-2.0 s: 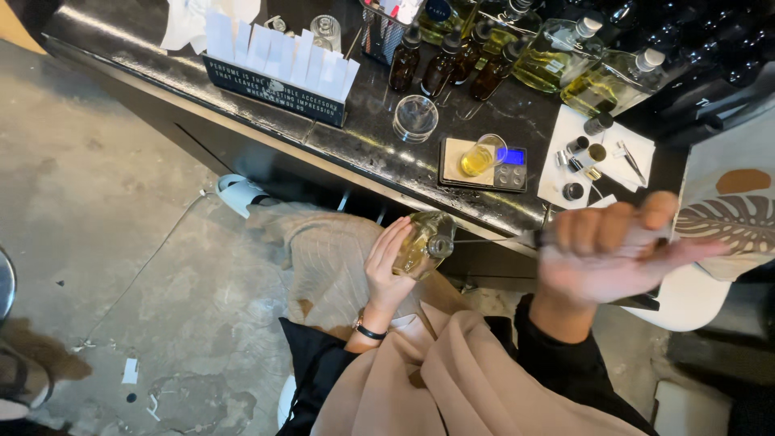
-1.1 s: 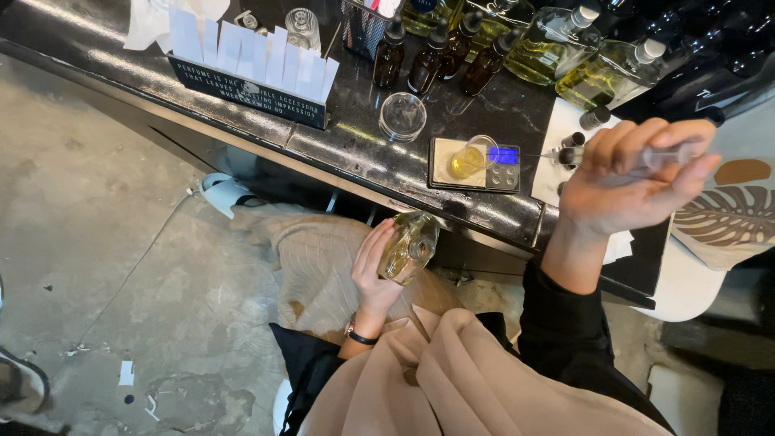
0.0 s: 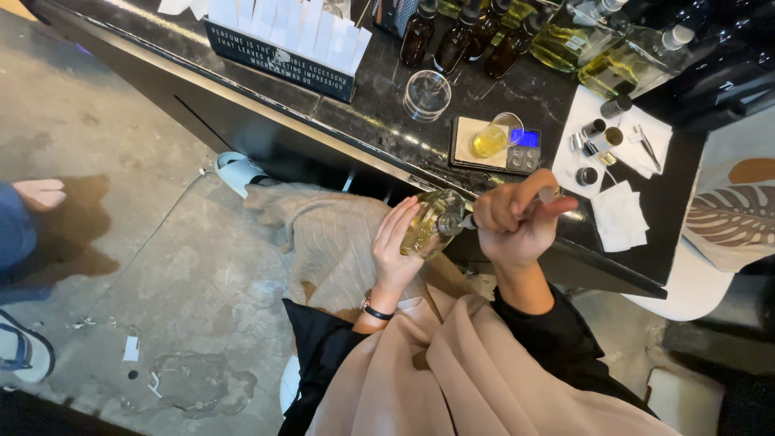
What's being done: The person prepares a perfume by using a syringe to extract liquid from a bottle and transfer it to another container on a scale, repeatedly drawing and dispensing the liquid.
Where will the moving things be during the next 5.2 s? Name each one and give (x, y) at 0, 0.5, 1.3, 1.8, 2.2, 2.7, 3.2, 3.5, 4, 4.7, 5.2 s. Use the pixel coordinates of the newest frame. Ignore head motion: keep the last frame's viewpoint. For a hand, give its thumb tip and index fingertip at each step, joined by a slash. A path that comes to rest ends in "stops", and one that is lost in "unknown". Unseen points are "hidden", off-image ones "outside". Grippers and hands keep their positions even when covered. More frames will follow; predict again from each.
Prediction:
clear syringe with long needle: (511, 208) (687, 188) (652, 129) (628, 195) (573, 202) (505, 206) (508, 209) (558, 220) (647, 141) (679, 165) (526, 200)
right hand: (572, 201)/(523, 208) outside/(712, 208) (734, 138)/(699, 119) (748, 207)/(693, 184) (644, 206)/(597, 208) (560, 190)/(519, 203) (573, 195)/(526, 199) (652, 213)/(598, 213) (752, 153)/(680, 139) (773, 176)/(715, 167) (594, 188)/(552, 201)

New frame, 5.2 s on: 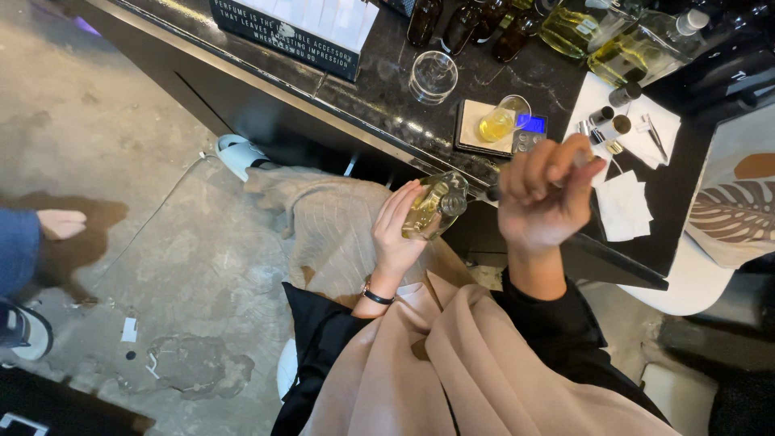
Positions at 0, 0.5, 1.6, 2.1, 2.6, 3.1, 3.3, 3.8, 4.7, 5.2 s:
clear syringe with long needle: (533, 178) (510, 180) (637, 112) (686, 179) (509, 185) (508, 184) (520, 186) (719, 166) (692, 142) (552, 183)
right hand: (603, 166)/(559, 179) (571, 164)/(523, 177) (725, 88)/(667, 102) outside/(739, 187) (576, 171)/(529, 184) (571, 167)/(519, 179) (592, 170)/(539, 179) outside/(754, 186) outside/(737, 141) (613, 177)/(575, 173)

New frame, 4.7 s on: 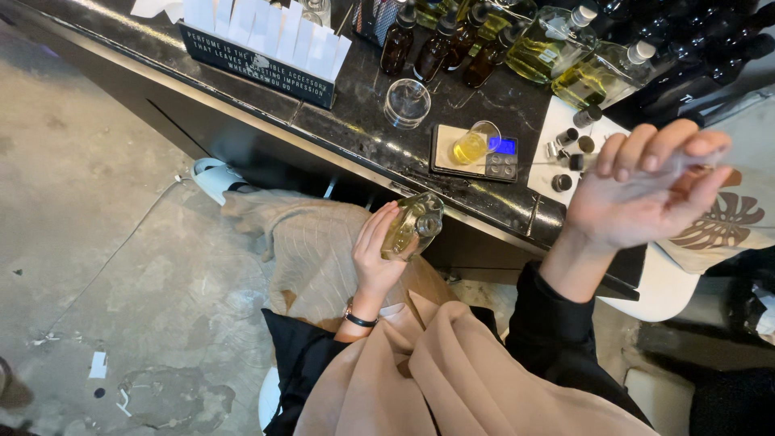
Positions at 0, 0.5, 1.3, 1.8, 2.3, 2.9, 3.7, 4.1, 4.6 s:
clear syringe with long needle: (648, 161) (524, 201) (492, 197) (669, 204) (595, 135) (629, 187) (528, 217) (484, 201) (530, 202)
right hand: (721, 173)/(686, 160) (579, 195)/(544, 192) (545, 183)/(507, 190) (771, 234)/(741, 202) (665, 123)/(624, 120) (723, 198)/(680, 192) (592, 218)/(554, 223) (535, 184)/(496, 192) (604, 193)/(559, 189)

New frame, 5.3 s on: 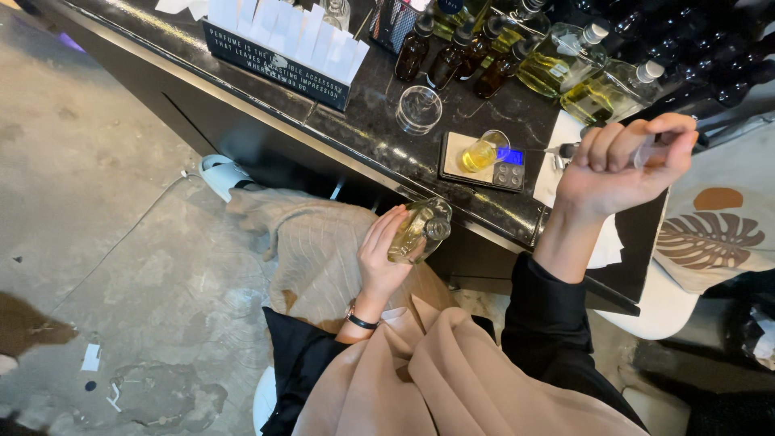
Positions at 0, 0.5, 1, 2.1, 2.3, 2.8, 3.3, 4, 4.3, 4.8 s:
clear syringe with long needle: (612, 150) (659, 170) (547, 215) (689, 226) (659, 174) (612, 149) (649, 196) (485, 210) (483, 206) (556, 215)
right hand: (689, 143)/(647, 134) (738, 188)/(698, 171) (617, 214)/(574, 221) outside/(748, 235) (758, 205)/(691, 186) (687, 133)/(649, 134) (741, 212)/(696, 198) (528, 192)/(495, 209) (528, 187)/(494, 205) (648, 205)/(605, 188)

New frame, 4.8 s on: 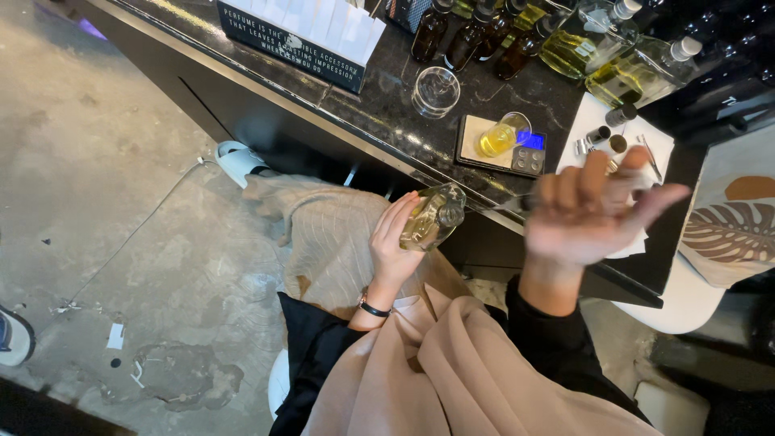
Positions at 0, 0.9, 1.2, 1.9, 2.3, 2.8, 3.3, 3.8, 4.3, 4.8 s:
clear syringe with long needle: (576, 197) (640, 134) (685, 146) (515, 193) (498, 194) (590, 203) (641, 136) (645, 135) (670, 202) (508, 194)
right hand: (678, 186)/(631, 168) (737, 118)/(700, 113) (770, 162)/(737, 144) (574, 179)/(536, 193) (546, 176)/(508, 194) (686, 195)/(635, 193) (743, 131)/(685, 120) (737, 128)/(693, 118) (767, 219)/(736, 204) (564, 181)/(523, 193)

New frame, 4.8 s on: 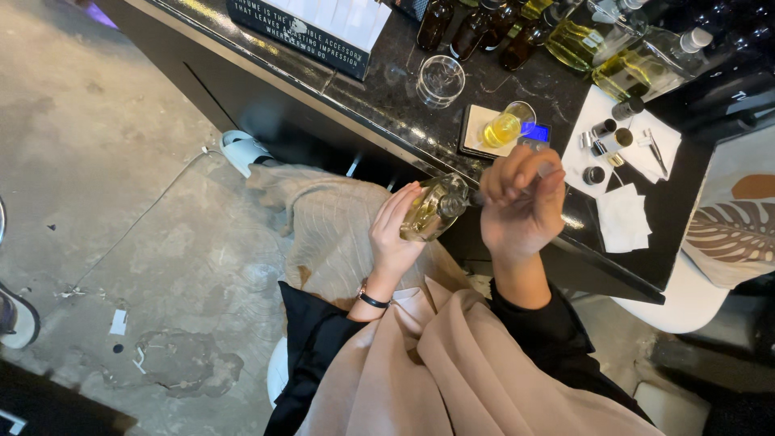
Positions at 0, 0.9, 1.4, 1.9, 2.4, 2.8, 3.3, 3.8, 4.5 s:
clear syringe with long needle: (513, 183) (655, 200) (650, 133) (653, 129) (645, 186) (523, 190) (487, 184) (496, 182) (636, 194)
right hand: (570, 171)/(528, 182) (773, 216)/(740, 186) (747, 127)/(681, 126) (745, 117)/(701, 116) (753, 198)/(704, 192) (586, 177)/(547, 189) (535, 167)/(503, 183) (542, 167)/(512, 191) (761, 198)/(698, 191)

